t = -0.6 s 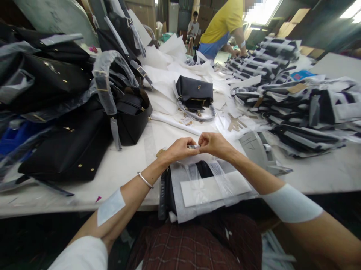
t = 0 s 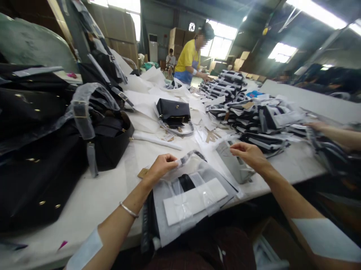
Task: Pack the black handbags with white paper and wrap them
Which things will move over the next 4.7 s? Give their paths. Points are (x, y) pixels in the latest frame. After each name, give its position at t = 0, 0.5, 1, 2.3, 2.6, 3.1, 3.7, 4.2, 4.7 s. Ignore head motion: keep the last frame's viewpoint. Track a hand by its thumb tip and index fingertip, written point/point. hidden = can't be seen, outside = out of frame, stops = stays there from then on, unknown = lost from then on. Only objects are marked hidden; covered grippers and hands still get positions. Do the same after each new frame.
right hand: (228, 152)/(228, 151) (248, 166)/(248, 167) (261, 168)/(260, 169) (260, 190)/(267, 197) (258, 187)/(269, 193) (263, 167)/(274, 168) (251, 165)/(257, 166) (236, 148)/(240, 149) (244, 153)/(246, 152)

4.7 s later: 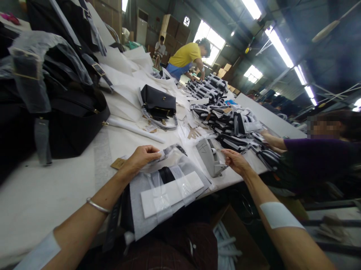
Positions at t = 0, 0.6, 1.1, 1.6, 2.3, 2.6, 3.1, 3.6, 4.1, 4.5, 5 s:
left hand: (164, 155)/(161, 155) (162, 157)/(161, 157) (162, 161)/(161, 157) (159, 161)/(160, 159) (156, 154)/(157, 151) (158, 154)/(158, 151) (160, 156)/(157, 146) (160, 157)/(151, 136) (160, 160)/(153, 136) (160, 164)/(159, 138) (161, 165)/(160, 137)
right hand: (222, 151)/(223, 150) (161, 159)/(160, 149) (160, 160)/(161, 151) (179, 148)/(163, 146) (180, 141)/(182, 148) (159, 156)/(160, 160) (159, 161)/(165, 165) (165, 144)/(164, 144) (158, 136)/(158, 133) (164, 155)/(157, 154) (163, 155)/(158, 154)

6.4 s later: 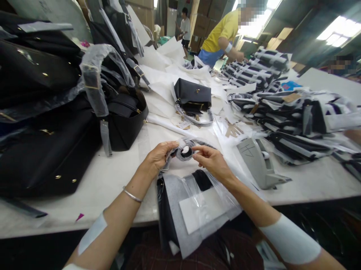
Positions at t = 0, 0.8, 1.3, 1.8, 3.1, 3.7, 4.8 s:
black handbag wrapped in white paper: (202, 202) (202, 202) (202, 202) (202, 202) (202, 202) (202, 202) (219, 206)
left hand: (182, 145)/(179, 146) (182, 146)/(179, 148) (186, 150)/(186, 146) (189, 153)/(185, 148) (187, 155)/(183, 152) (173, 139)/(168, 134) (207, 242)/(203, 191)
right hand: (192, 156)/(191, 151) (184, 153)/(180, 154) (187, 154)/(190, 160) (191, 157)/(195, 164) (184, 152)/(186, 147) (180, 141)/(182, 144) (268, 215)/(261, 202)

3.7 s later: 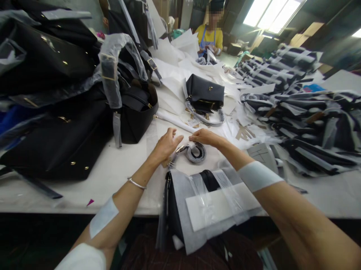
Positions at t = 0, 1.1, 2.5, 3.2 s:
black handbag wrapped in white paper: (211, 202) (219, 201) (218, 201) (214, 195)
left hand: (183, 137)/(178, 131) (212, 245)/(211, 193) (194, 234)/(209, 225) (187, 227)/(199, 215)
right hand: (189, 139)/(191, 142) (281, 227)/(274, 212) (245, 233)/(231, 227) (238, 203)/(232, 196)

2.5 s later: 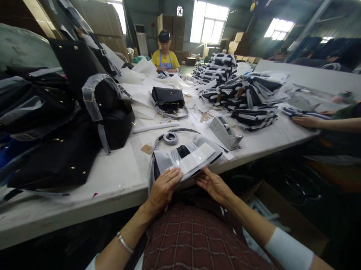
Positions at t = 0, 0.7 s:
left hand: (175, 183)/(184, 175) (169, 180)/(175, 170)
right hand: (204, 168)/(200, 172) (193, 151)/(193, 152)

